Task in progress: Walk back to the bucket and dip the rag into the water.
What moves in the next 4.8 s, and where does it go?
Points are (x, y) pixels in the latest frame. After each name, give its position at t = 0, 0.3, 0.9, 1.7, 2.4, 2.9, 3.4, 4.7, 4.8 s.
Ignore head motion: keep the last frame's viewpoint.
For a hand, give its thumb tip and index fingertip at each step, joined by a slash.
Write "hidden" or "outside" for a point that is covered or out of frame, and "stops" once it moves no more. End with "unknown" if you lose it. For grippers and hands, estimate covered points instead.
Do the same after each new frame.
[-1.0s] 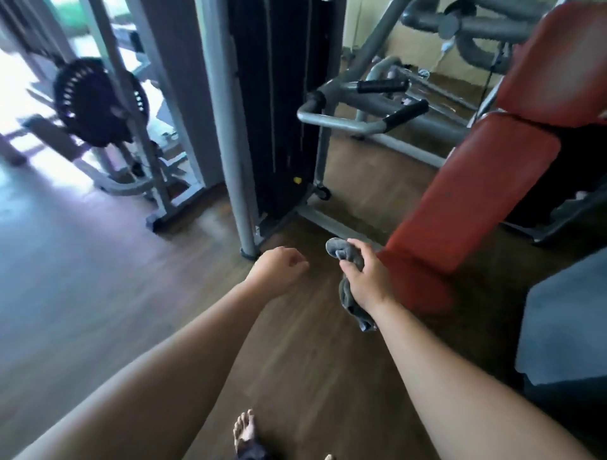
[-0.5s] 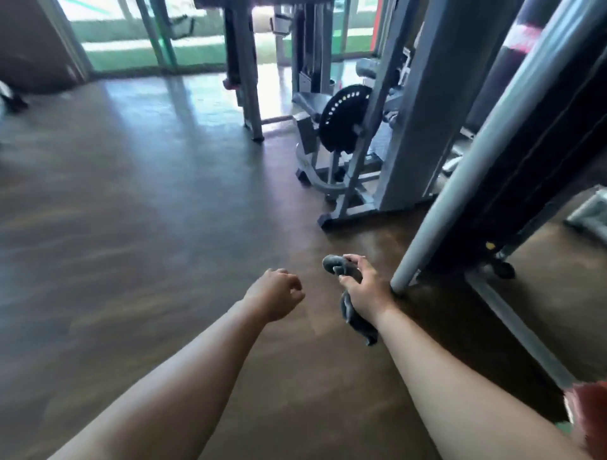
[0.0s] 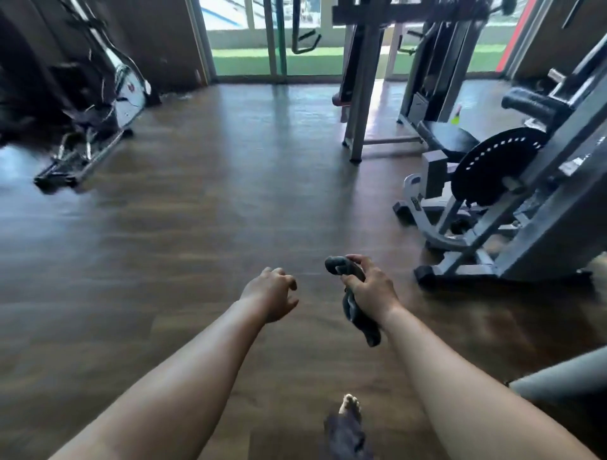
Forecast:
dark gray rag: (352, 299) (317, 207) (272, 126) (246, 74) (249, 44) (262, 35) (295, 28) (389, 20) (396, 20)
left hand: (299, 297)/(295, 286) (273, 213)/(269, 209) (243, 127)/(242, 129) (227, 76)/(227, 79) (236, 48)/(235, 50) (253, 38)/(254, 38) (287, 29)/(289, 30) (385, 20)/(388, 21) (391, 20)/(395, 20)
right hand: (345, 277)/(345, 260) (308, 192)/(308, 182) (266, 116)/(267, 112) (243, 68)/(242, 66) (247, 41)/(246, 37) (262, 30)/(263, 29) (296, 24)/(297, 23) (392, 16)/(395, 16) (399, 15)/(402, 15)

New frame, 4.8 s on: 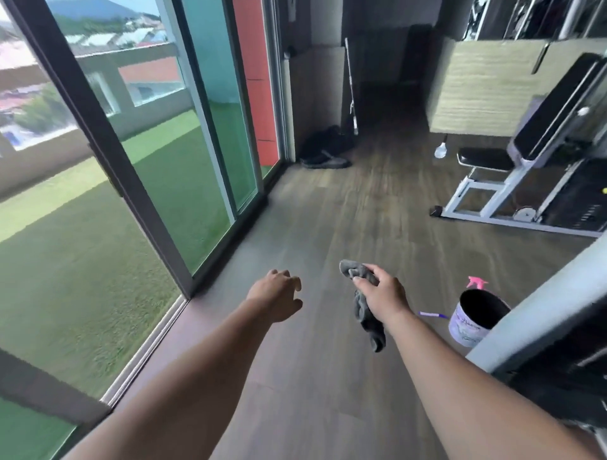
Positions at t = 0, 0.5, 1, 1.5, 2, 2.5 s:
dark gray rag: (361, 304) (416, 216) (478, 203) (542, 209) (554, 205) (539, 254)
left hand: (302, 301)/(301, 287) (377, 208)/(378, 203) (452, 192)/(459, 191) (527, 204)/(536, 206) (556, 198)/(556, 199) (533, 240)/(532, 249)
right hand: (354, 280)/(357, 270) (414, 199)/(418, 199) (487, 187)/(491, 196) (571, 206)/(556, 214) (576, 203)/(564, 211) (555, 265)/(558, 265)

